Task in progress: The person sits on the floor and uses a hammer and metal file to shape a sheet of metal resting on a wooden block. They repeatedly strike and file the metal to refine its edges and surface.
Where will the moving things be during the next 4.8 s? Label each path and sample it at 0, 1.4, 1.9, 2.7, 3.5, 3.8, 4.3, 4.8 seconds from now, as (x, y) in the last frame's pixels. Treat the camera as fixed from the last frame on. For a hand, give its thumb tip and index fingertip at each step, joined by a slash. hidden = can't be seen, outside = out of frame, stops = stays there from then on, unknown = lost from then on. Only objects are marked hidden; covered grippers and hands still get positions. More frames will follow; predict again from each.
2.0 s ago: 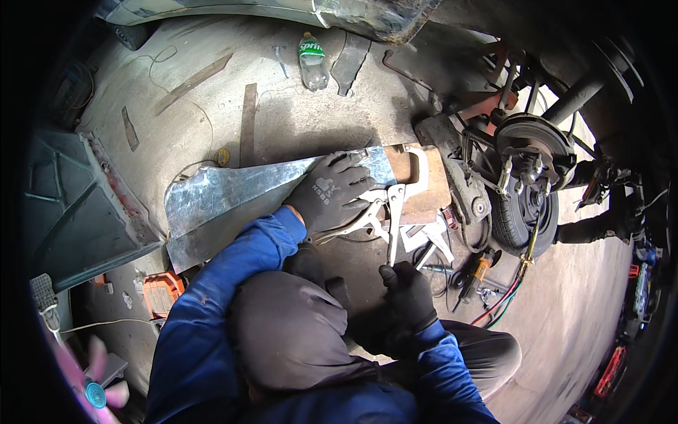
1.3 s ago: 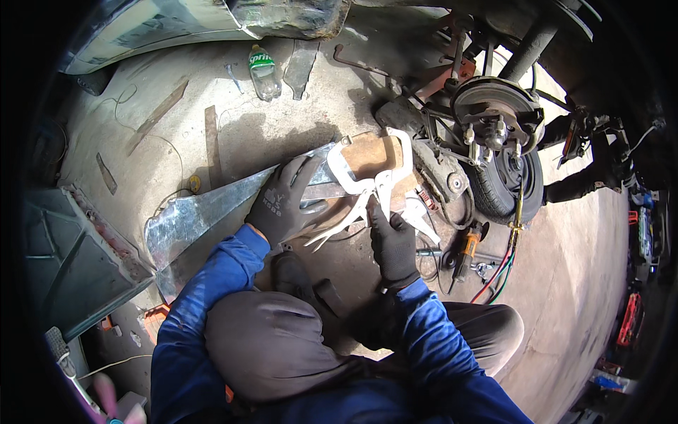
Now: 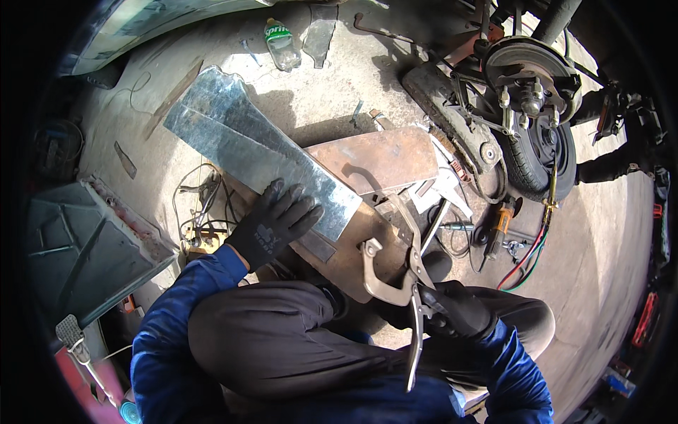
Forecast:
locking C-clamp pliers: (413, 273) (382, 234) (377, 230) (373, 232) (369, 235) (376, 238) (397, 237) (396, 233)
brown wooden board: (355, 254) (336, 272) stops
left hand: (294, 230)/(317, 208) (286, 232)/(308, 217) (288, 231)/(307, 219) (358, 269)/(338, 250) (444, 305)/(466, 285) (447, 268)/(449, 247) (431, 242)/(438, 242) (425, 239)/(430, 242)
right hand: (426, 292)/(421, 310) (405, 251)/(370, 222) (385, 244)/(366, 220) (386, 240)/(368, 224) (377, 248)/(371, 223) (378, 256)/(371, 216) (460, 244)/(444, 245) (443, 255)/(442, 250)

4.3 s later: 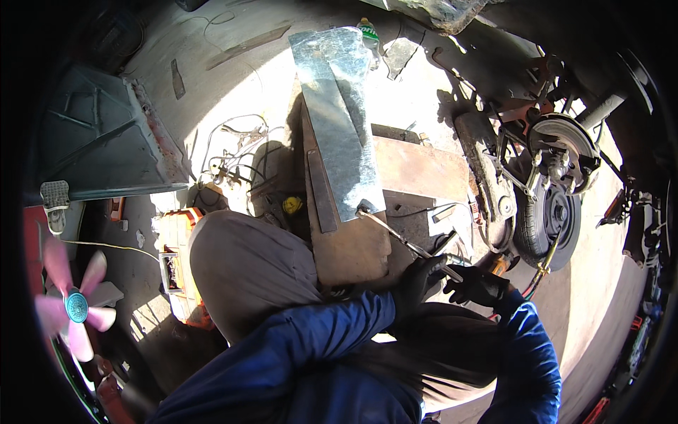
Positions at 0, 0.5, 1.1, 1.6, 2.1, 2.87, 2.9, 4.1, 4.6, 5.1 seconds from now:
galvanized metal sheet: (339, 122) (339, 122) (339, 122) (339, 122) (339, 122) (339, 122) (339, 122) (327, 126) (336, 129) (341, 135)
locking C-clamp pliers: (409, 245) (411, 244) (409, 243) (410, 244) (410, 244) (409, 247) (409, 247) (447, 206) (456, 202) (464, 208)
brown wooden board: (350, 249) (350, 249) (350, 249) (350, 249) (350, 249) (350, 249) (350, 249) (389, 238) (410, 242) (427, 243)
left hand: (437, 258)/(442, 262) (431, 256)/(434, 261) (434, 256)/(435, 261) (434, 256)/(434, 262) (434, 257)/(433, 264) (435, 260)/(436, 270) (435, 260)/(436, 269) (322, 237)/(345, 176) (327, 192)/(357, 153) (341, 210)/(369, 168)
right hand: (461, 268)/(446, 266) (443, 274)/(443, 271) (447, 274)/(448, 272) (443, 275)/(444, 270) (443, 275)/(447, 269) (436, 277)/(427, 253) (438, 271)/(424, 251) (466, 217)/(472, 208) (481, 221)/(483, 209) (489, 227)/(504, 198)

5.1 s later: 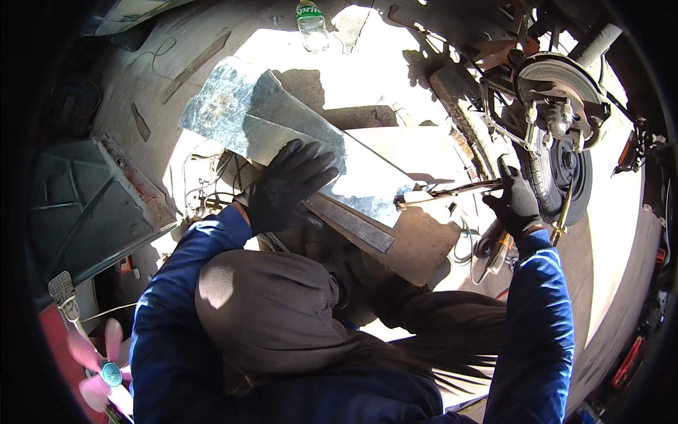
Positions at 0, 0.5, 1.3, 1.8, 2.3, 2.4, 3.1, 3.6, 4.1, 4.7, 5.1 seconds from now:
galvanized metal sheet: (295, 140) (292, 140) (275, 144) stops
flat steel chisel bar: (350, 222) (356, 225) (208, 115) (311, 90) (335, 105) (338, 107) (354, 108) (366, 115) (371, 121) (379, 122) (371, 119)
steel hammer: hidden hidden (470, 249) (523, 260) (435, 264) (436, 265) (462, 236) (500, 131) (407, 155) (424, 166) hidden
left hand: (315, 220)/(332, 169) (320, 220)/(331, 200) (252, 139)/(259, 120) (329, 128)/(331, 116) (322, 134)/(339, 126) (327, 135)/(346, 126) (335, 143)/(335, 129) (353, 136)/(344, 126) (353, 143)/(342, 132) (352, 137)/(345, 135) (359, 140)/(346, 134)
right hand: (490, 197)/(502, 160) (455, 240)/(457, 243) (468, 238)/(465, 244) (510, 281)/(511, 264) (430, 316)/(432, 309) (428, 317)/(429, 307) (455, 301)/(473, 260) (494, 236)/(512, 178) (450, 226)/(459, 167) (460, 239)/(474, 181) (614, 261)/(627, 177)

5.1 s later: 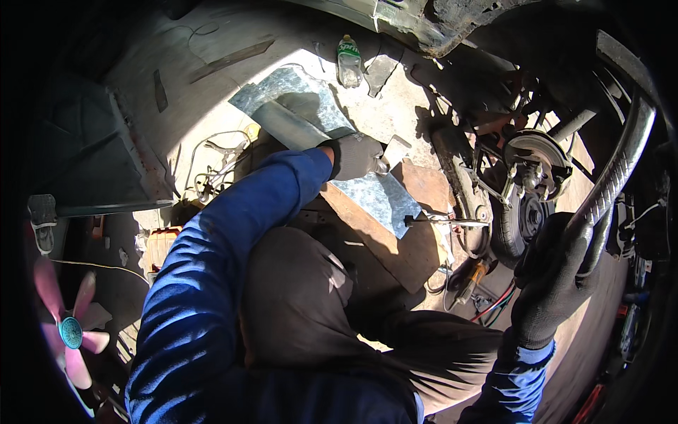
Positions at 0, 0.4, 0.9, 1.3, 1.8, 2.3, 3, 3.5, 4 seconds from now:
flat steel chisel bar: (392, 155) (387, 150) (394, 155) (406, 159) (400, 156) (396, 153) (401, 157) (404, 159) (414, 167)
steel hammer: (618, 164) (532, 172) (467, 197) (624, 242) (603, 176) (511, 189) (566, 170) (501, 191) (491, 201)
left hand: (381, 168)/(369, 162) (383, 168)/(370, 164) (383, 172)/(376, 166) (385, 172)/(377, 168) (391, 175)/(384, 174) (390, 170)/(376, 171) (389, 175)/(377, 175) (387, 176)/(381, 169) (386, 178)/(383, 172)
right hand: (562, 227)/(568, 193) (529, 232)/(535, 203) (477, 246)/(482, 220) (576, 251)/(568, 223) (576, 248)/(565, 226) (512, 246)/(510, 224) (554, 239)/(551, 215) (506, 246)/(510, 224) (499, 245)/(502, 225)

